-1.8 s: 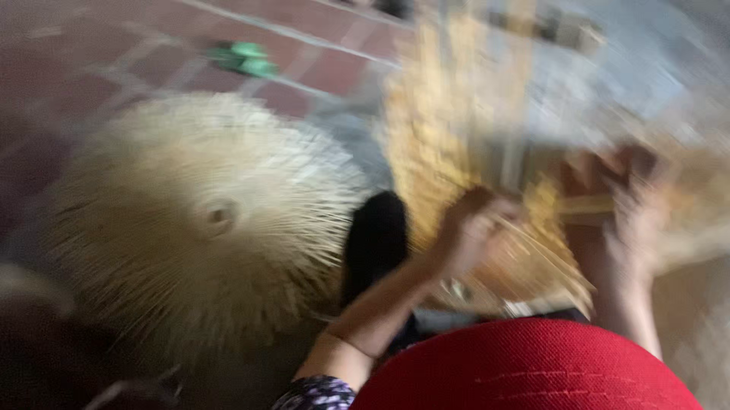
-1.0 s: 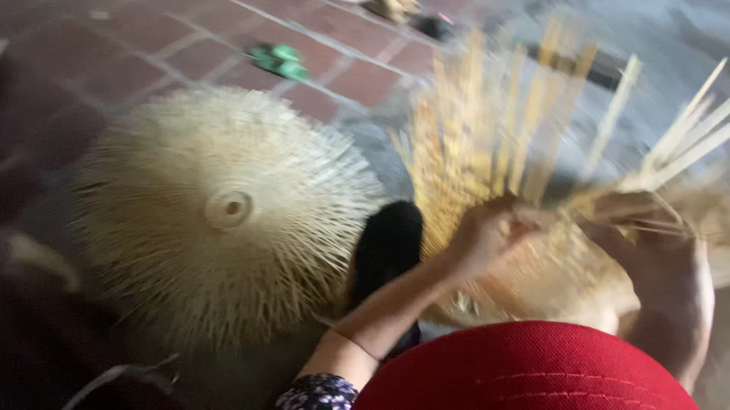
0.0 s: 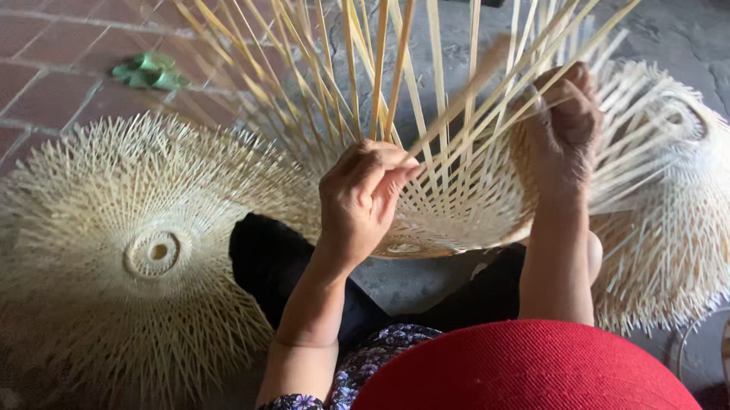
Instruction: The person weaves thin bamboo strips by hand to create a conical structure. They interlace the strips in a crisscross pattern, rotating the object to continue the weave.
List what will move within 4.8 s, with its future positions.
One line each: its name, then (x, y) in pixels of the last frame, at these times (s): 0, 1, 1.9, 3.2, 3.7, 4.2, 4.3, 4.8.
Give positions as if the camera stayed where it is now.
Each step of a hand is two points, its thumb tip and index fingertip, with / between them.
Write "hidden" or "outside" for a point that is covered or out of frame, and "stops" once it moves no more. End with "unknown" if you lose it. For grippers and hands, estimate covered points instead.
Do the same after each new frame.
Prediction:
left hand: (413, 169)/(405, 166) (451, 194)/(447, 190) (470, 189)/(466, 179) (465, 201)/(463, 189) (457, 203)/(462, 201) (467, 201)/(461, 203) (467, 201)/(459, 198) (458, 200)/(462, 197)
right hand: (521, 107)/(520, 112) (514, 164)/(515, 172) (537, 141)/(529, 152) (520, 199)/(527, 189) (488, 149)/(496, 123) (484, 180)/(489, 160) (511, 191)/(511, 177) (494, 151)/(496, 132)

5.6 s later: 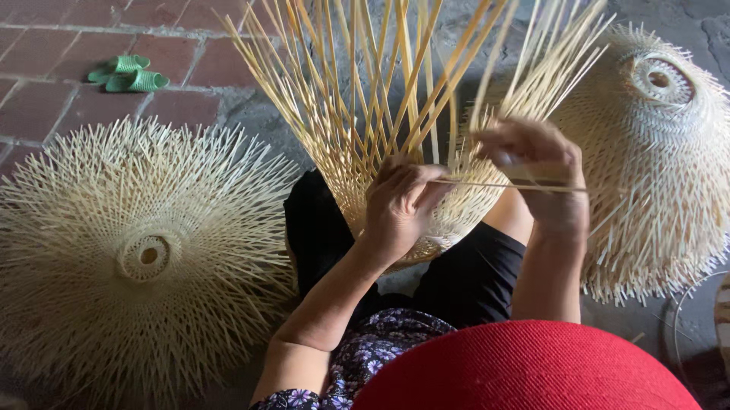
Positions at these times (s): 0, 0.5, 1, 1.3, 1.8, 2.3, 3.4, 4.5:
partly woven bamboo cone with long loose strips: (416, 169) (417, 170) (417, 169) (429, 161) (421, 163) (416, 169) (424, 170) (420, 174)
left hand: (450, 186)/(443, 175) (445, 180)/(445, 177) (447, 171)/(439, 173) (453, 169)/(438, 155) (420, 166)/(398, 144) (422, 183)/(401, 159) (439, 171)/(434, 174) (436, 171)/(430, 166)
right hand: (488, 162)/(496, 149) (477, 146)/(482, 137) (486, 159)/(494, 153) (483, 130)/(505, 96) (470, 125)/(472, 100) (475, 122)/(478, 114) (451, 150)/(455, 126) (452, 117)/(469, 60)

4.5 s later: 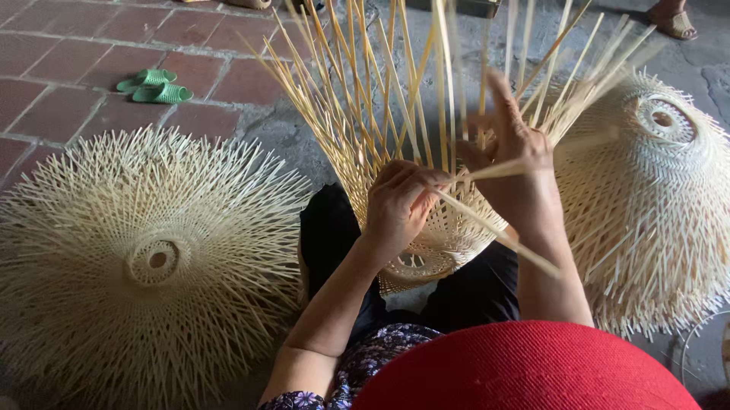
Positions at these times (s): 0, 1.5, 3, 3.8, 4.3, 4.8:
partly woven bamboo cone with long loose strips: (433, 188) (431, 180) (432, 178) (441, 177) (446, 173) (453, 172)
left hand: (448, 186)/(443, 181) (457, 183)/(448, 179) (440, 175)/(436, 171) (440, 174)/(434, 166) (432, 178)/(426, 161) (437, 172)/(432, 159)
right hand: (467, 138)/(485, 88) (448, 145)/(464, 135) (456, 143)/(459, 143) (462, 141)/(469, 129) (552, 184)/(564, 176) (553, 194)/(562, 186)

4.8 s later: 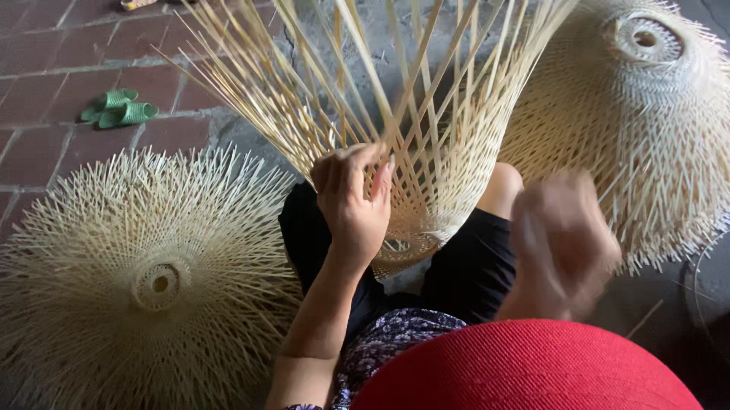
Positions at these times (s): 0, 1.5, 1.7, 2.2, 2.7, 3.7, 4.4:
partly woven bamboo cone with long loose strips: (411, 159) (387, 166) (386, 163) (382, 165) (388, 162) (394, 159) (385, 161)
left hand: (395, 161)/(384, 150) (359, 147)/(336, 127) (368, 150)/(350, 135) (387, 160)/(370, 145) (395, 157)/(384, 151) (386, 158)/(375, 153) (377, 157)/(371, 148)
right hand: (520, 164)/(527, 154) (415, 139)/(410, 126) (407, 119)/(414, 110) (404, 104)/(409, 99) (379, 127)/(383, 99) (381, 116)/(385, 104) (374, 92)/(382, 74)

